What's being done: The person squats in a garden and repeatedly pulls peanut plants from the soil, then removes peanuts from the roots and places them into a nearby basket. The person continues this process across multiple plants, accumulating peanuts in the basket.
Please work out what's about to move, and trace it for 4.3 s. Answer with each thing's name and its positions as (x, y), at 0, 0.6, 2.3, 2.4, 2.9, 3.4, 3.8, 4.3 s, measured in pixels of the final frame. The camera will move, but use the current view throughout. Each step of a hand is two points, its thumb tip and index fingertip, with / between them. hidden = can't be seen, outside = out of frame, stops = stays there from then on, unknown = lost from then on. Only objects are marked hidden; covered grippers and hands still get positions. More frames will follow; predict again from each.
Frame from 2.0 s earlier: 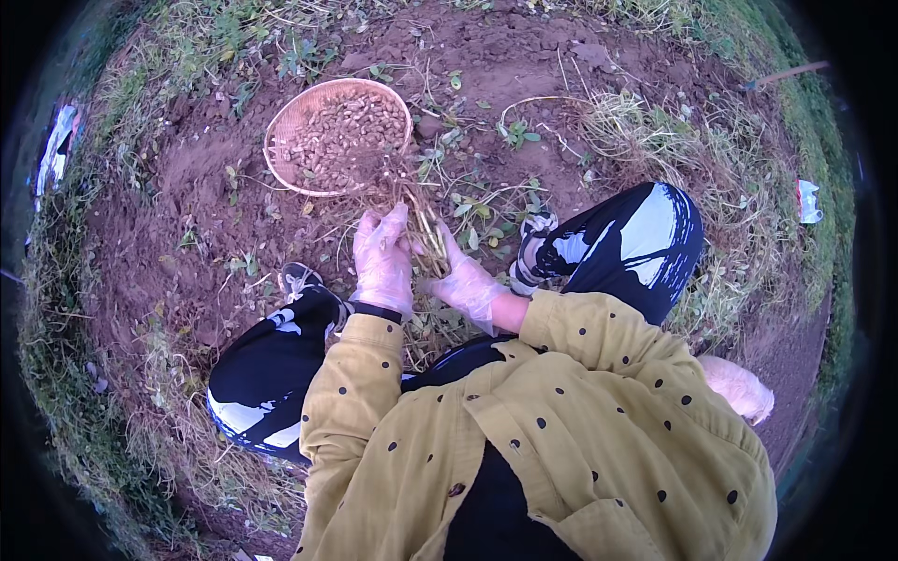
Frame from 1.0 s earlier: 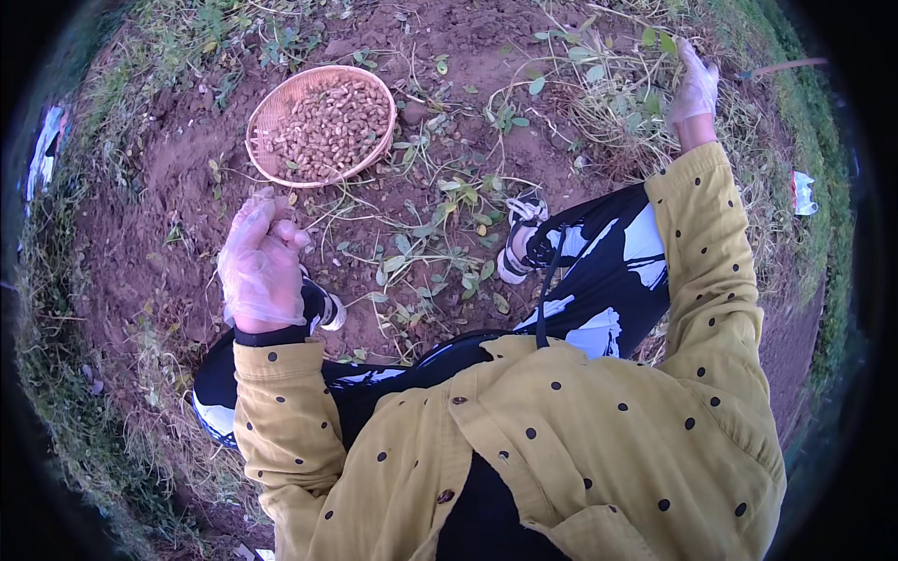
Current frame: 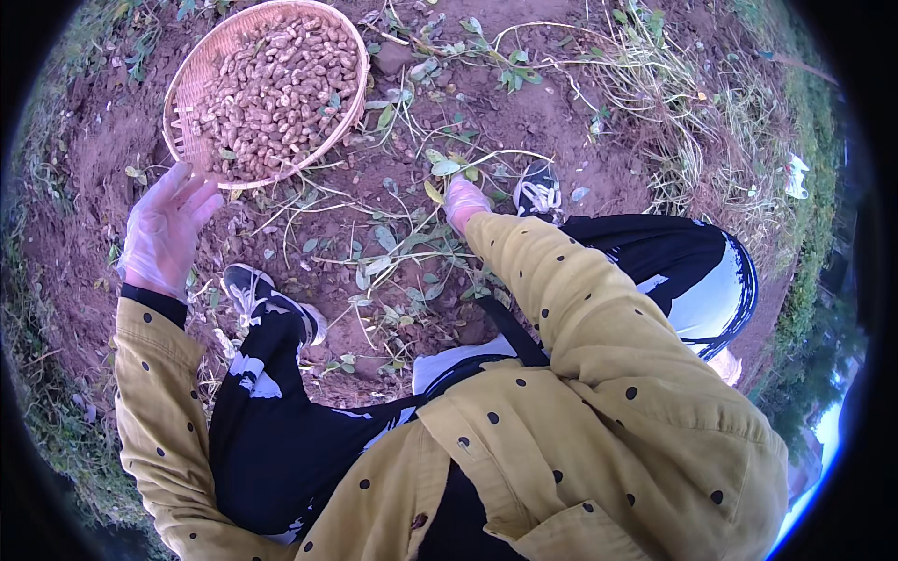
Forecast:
left hand: (172, 173)/(191, 162) (147, 228)/(162, 216) (171, 241)/(185, 230) (172, 240)/(186, 230) (182, 236)/(196, 228) (197, 231)/(211, 223) (207, 228)/(221, 220) (211, 227)/(229, 221)
right hand: (452, 195)/(453, 194) (477, 147)/(482, 149) (414, 179)/(434, 160) (419, 186)/(436, 167) (443, 143)/(453, 145) (418, 148)/(431, 140) (345, 144)/(355, 137) (388, 112)/(387, 120)

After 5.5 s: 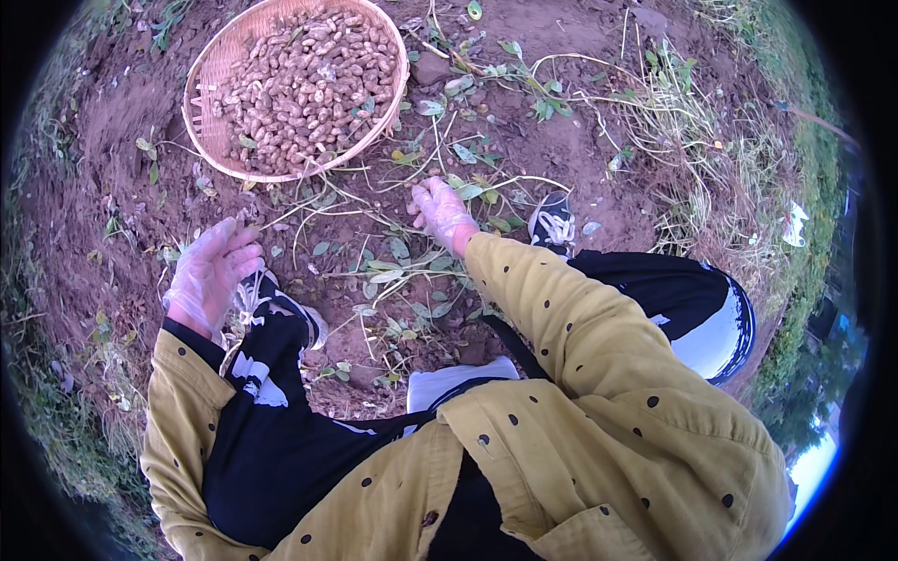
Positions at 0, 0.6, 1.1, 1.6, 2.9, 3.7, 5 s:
left hand: (222, 226)/(237, 222) (227, 228)/(240, 224) (225, 227)/(239, 224) (225, 229)/(238, 227) (167, 251)/(179, 242) (288, 350)/(293, 345) (215, 399)/(233, 401)
right hand: (411, 191)/(413, 194) (458, 168)/(467, 164) (443, 179)/(442, 163) (514, 167)/(524, 171) (437, 176)/(437, 170) (461, 220)/(470, 206) (436, 235)/(438, 209)

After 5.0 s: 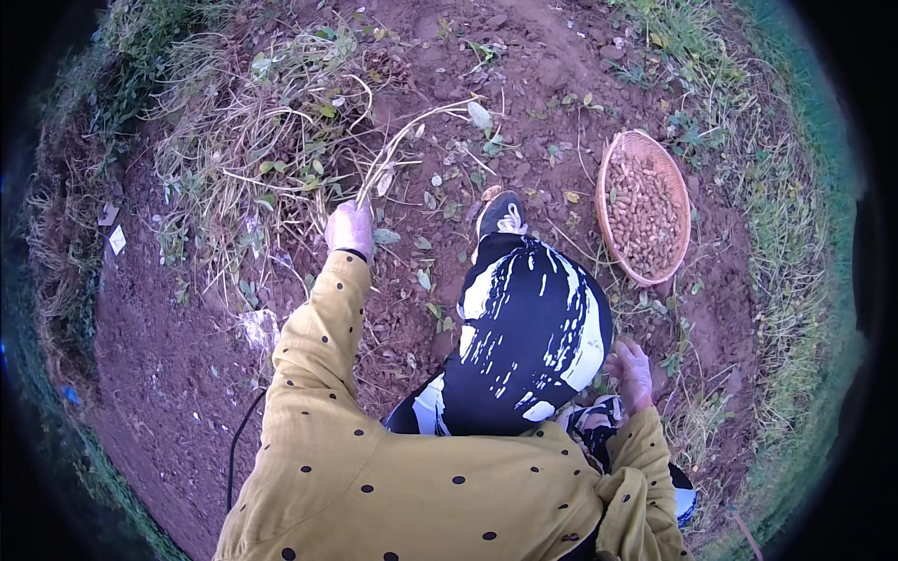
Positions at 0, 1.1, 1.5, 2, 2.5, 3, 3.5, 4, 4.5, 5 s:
long-stemmed peanut plant with pods: (344, 161) (357, 161) (361, 166) (368, 136) outside hidden (803, 436) (791, 456) (762, 468) (678, 385)
left hand: (366, 197)/(364, 218) (414, 213)/(394, 205) (392, 206)/(345, 215) (363, 119)/(375, 122) outside unknown
right hand: (621, 345)/(620, 337) (612, 365)/(608, 358) (611, 375)/(607, 372) (609, 355)/(605, 348) (658, 371)/(651, 354) (692, 450)/(736, 387) (738, 469)/(767, 449) (791, 468)/(794, 448) (782, 500)/(790, 487) (777, 452)/(777, 442)

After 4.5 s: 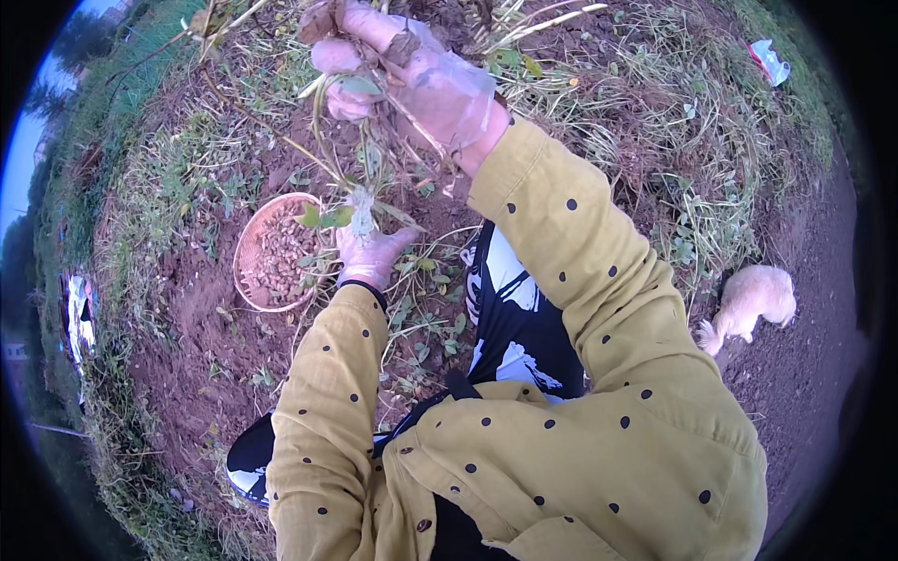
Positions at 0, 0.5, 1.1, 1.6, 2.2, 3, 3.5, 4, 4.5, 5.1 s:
long-stemmed peanut plant with pods: (376, 98) (390, 223) (346, 309) (287, 303) (274, 252) (256, 323) (224, 315) (243, 321) (238, 329) (249, 326)
left hand: (408, 233)/(364, 204) (352, 291)/(358, 308) (286, 324)/(304, 331) (239, 338)/(255, 324) (254, 372)/(274, 368) (251, 337)/(282, 306) (226, 326)/(253, 301) (240, 343)/(256, 310) (235, 345)/(254, 325) (256, 345)/(273, 318)
right hand: (342, 30)/(307, 44) (431, 11)/(422, 19) (355, 218)/(344, 196) (332, 333)/(310, 257) (316, 241)/(312, 202) (296, 377)/(281, 342) (261, 337)/(274, 324) (292, 337)/(301, 336) (289, 298)/(297, 315) (278, 356)/(304, 349)

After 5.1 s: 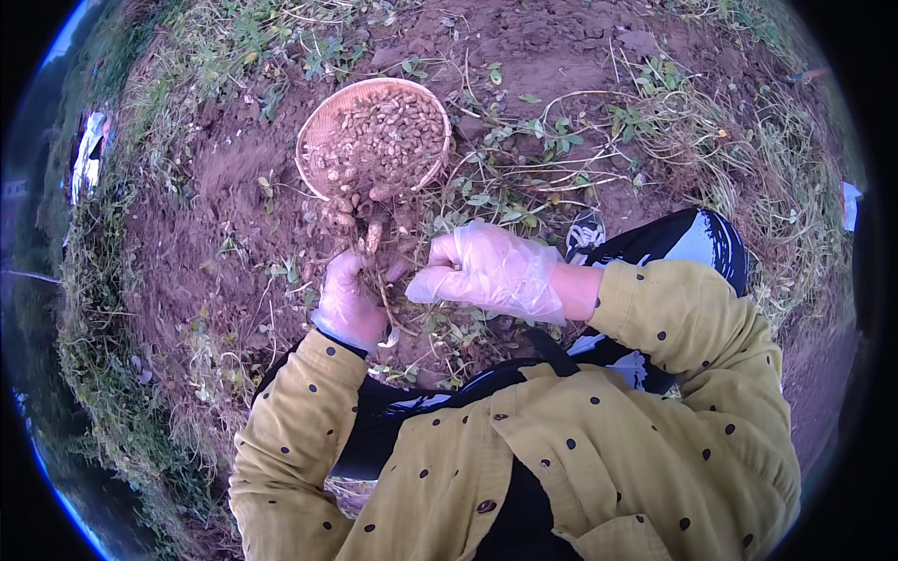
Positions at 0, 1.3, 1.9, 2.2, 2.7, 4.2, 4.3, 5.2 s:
long-stemmed peanut plant with pods: (368, 231) (353, 244) (363, 244) (371, 245) (322, 241) (357, 239) (360, 240) (361, 216)
left hand: (366, 259)/(397, 229) (334, 247)/(373, 235) (347, 244)/(378, 230) (359, 241)/(396, 227) (305, 244)/(349, 233) (345, 250)/(377, 232) (352, 252)/(383, 231) (358, 228)/(379, 228)
right hand: (418, 294)/(447, 291) (449, 168)/(457, 216) (413, 285)/(439, 235) (422, 259)/(447, 227) (445, 208)/(463, 229) (419, 263)/(435, 262) (416, 270)/(437, 262) (416, 298)/(428, 271)

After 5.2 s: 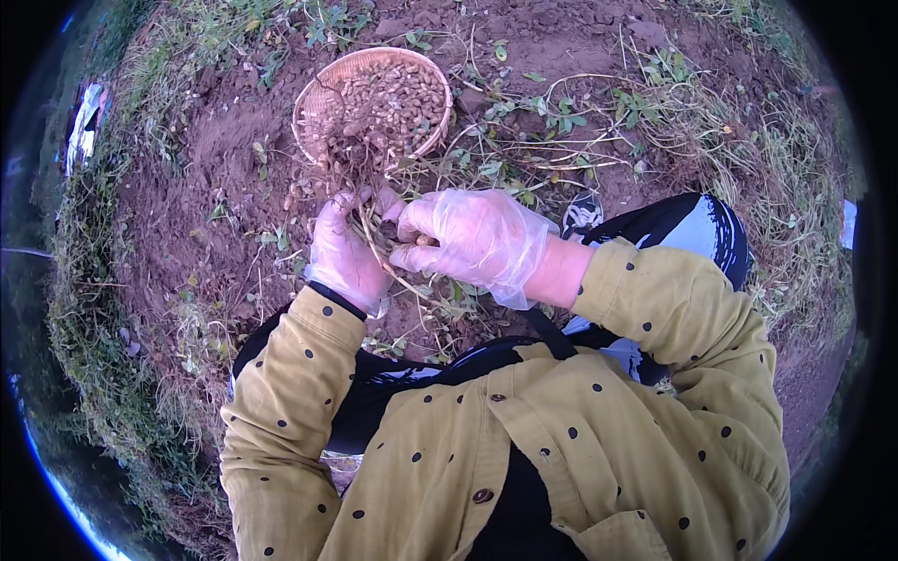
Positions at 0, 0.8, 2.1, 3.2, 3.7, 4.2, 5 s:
long-stemmed peanut plant with pods: (354, 175) (371, 200) (462, 232) (417, 217) (412, 221) (422, 225) (392, 227)
left hand: (349, 187)/(371, 189) (384, 229)/(367, 194) (436, 279)/(429, 232) (427, 249)/(419, 201) (428, 238)/(422, 206) (430, 241)/(428, 201) (403, 237)/(422, 228)
right hand: (407, 262)/(421, 234) (450, 84)/(446, 99) (416, 151)/(456, 167) (365, 65)/(372, 41) (412, 154)/(409, 155) (417, 177)/(465, 180) (510, 22)/(499, 50)

